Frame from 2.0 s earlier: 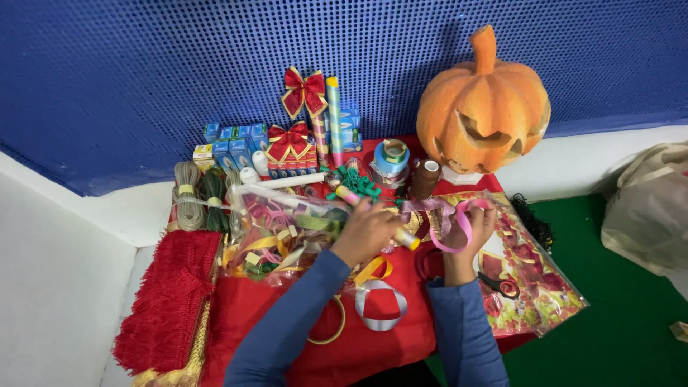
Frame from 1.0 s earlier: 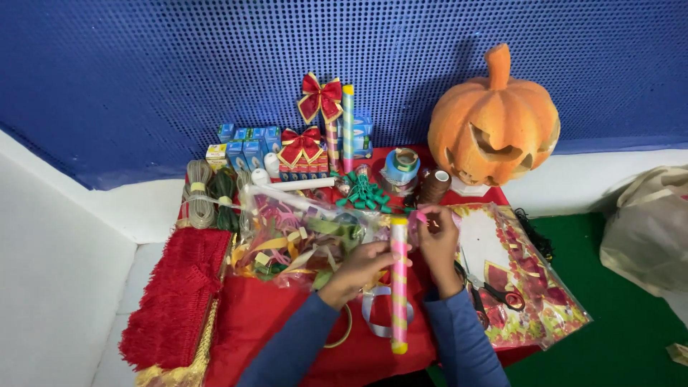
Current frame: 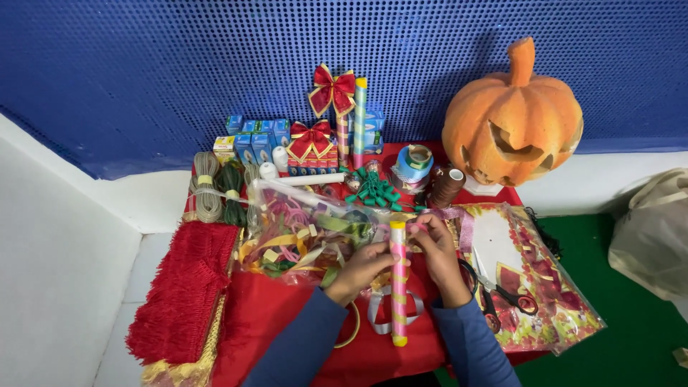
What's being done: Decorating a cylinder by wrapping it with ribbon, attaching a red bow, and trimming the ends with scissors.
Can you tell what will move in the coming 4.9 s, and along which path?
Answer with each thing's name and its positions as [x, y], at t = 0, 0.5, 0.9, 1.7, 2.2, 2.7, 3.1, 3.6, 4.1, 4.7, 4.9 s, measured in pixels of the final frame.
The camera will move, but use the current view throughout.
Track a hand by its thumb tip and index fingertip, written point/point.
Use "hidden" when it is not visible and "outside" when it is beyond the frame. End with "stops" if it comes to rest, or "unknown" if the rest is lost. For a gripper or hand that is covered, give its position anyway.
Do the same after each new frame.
pink and yellow striped cylinder: [399, 283] [366, 235] [364, 232] [353, 223] [353, 223] [353, 223] [364, 214] [356, 220] [348, 222] stops
pink satin ribbon: [415, 228] [403, 232] [408, 231] [398, 245] [405, 257] [402, 256] [411, 254] [408, 257] [403, 256] stops
left hand: [402, 256]/[406, 248] [342, 219]/[346, 214] [344, 220]/[345, 212] [328, 216]/[326, 210] [328, 216]/[325, 210] [329, 216]/[324, 213] [333, 218]/[332, 209] [393, 246]/[385, 235] [389, 242]/[380, 238] stops
right hand: [415, 227]/[417, 226] [414, 227]/[416, 225] [404, 232]/[410, 229] [398, 259]/[402, 234] [398, 247]/[401, 231] [395, 252]/[396, 230] [407, 236]/[405, 222] [402, 236]/[397, 224] [397, 239]/[391, 226] [394, 246]/[392, 225] [393, 247]/[393, 226]

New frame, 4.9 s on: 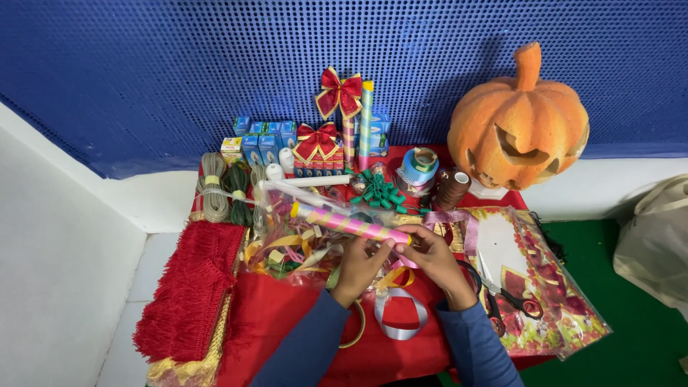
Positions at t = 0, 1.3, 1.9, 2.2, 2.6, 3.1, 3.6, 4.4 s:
left hand: [393, 242]/[385, 240] [393, 237]/[384, 241] [389, 236]/[383, 242] [389, 236]/[382, 241] [386, 237]/[380, 245] [390, 236]/[381, 244] [389, 237]/[382, 242] [397, 242]/[380, 222]
right hand: [398, 249]/[397, 228] [403, 235]/[394, 224] [401, 238]/[394, 223] [399, 244]/[396, 223] stops

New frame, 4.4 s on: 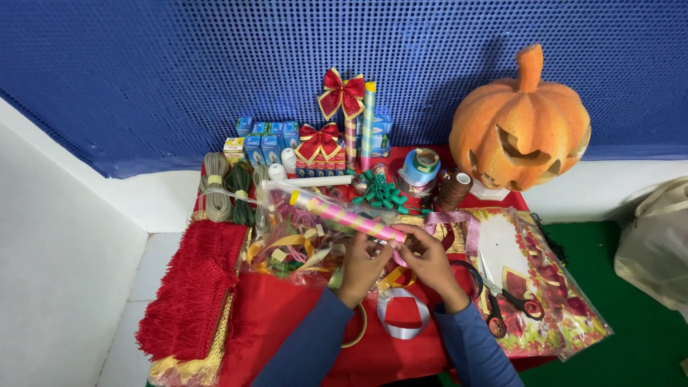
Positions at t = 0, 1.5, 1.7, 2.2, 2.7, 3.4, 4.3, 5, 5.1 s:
left hand: [398, 242]/[381, 222] [392, 239]/[381, 236] stops
right hand: [396, 244]/[392, 222] [398, 245]/[394, 223] [396, 245]/[393, 221] [397, 245]/[393, 224] [397, 246]/[395, 227] [395, 246]/[395, 224] [402, 234]/[396, 232] stops

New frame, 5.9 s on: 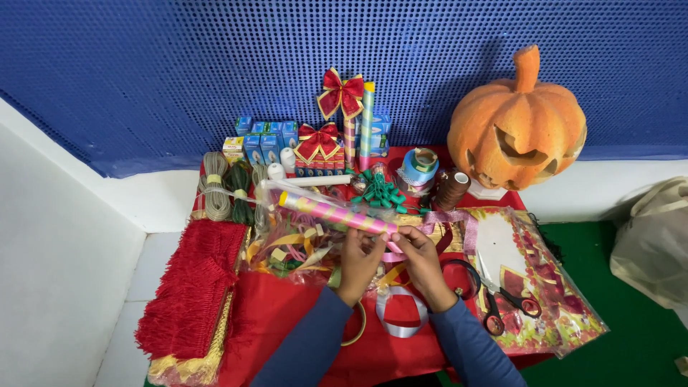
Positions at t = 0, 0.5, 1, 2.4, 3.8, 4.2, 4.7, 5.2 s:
right hand: [394, 233]/[392, 232] [401, 228]/[394, 232] [395, 234]/[392, 231] [381, 249]/[379, 248] [393, 243]/[407, 242] [383, 252]/[394, 245] [433, 262]/[396, 236] [396, 237]/[402, 219]

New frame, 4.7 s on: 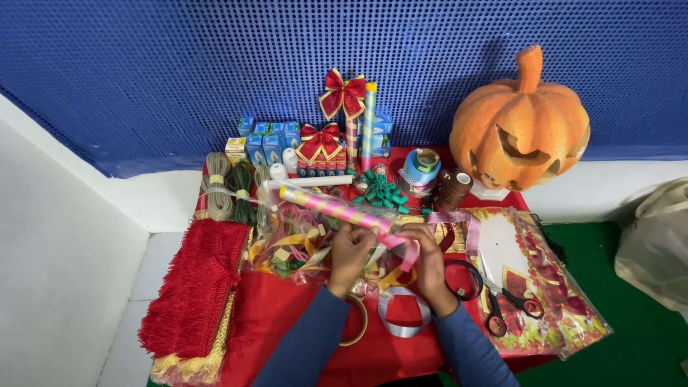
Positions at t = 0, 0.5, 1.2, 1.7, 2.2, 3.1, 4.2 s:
left hand: [376, 234]/[367, 229] [382, 235]/[371, 228] [395, 239]/[379, 230] [392, 238]/[381, 234] [393, 239]/[380, 235] [380, 232]/[370, 230] [380, 234]/[369, 234]
right hand: [434, 261]/[398, 235] [398, 236]/[403, 219] [396, 235]/[395, 224] [398, 235]/[398, 222] [397, 236]/[398, 224] [382, 245]/[401, 222] [388, 245]/[391, 242]

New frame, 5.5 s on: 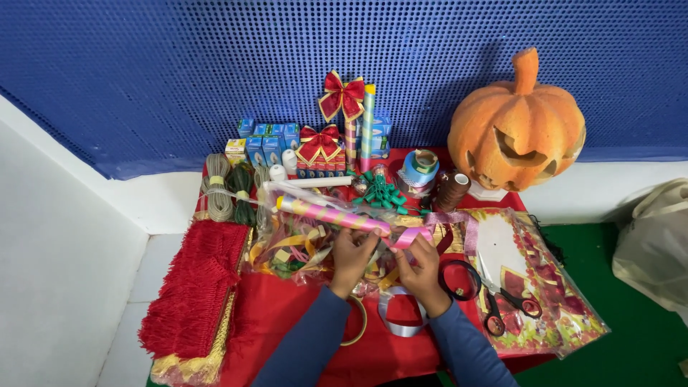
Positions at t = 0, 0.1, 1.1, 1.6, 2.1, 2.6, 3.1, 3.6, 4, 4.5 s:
pink and yellow striped cylinder: [334, 216] [334, 216] [340, 217] [344, 216] [345, 217] [347, 217] [349, 219] [350, 226] stops
left hand: [377, 233]/[366, 232] [378, 234]/[366, 234] [385, 237]/[375, 233] [390, 243]/[377, 238] [389, 245]/[377, 235] [388, 248]/[377, 233] [392, 250]/[380, 234] [397, 250]/[388, 228] stops
right hand: [390, 246]/[391, 245] [391, 246]/[391, 245] [393, 238]/[396, 241] [402, 233]/[405, 233] [400, 232]/[404, 231] [401, 231]/[405, 230] [404, 228]/[407, 230] [404, 229]/[408, 230] [402, 231]/[409, 222] [406, 231]/[404, 228]

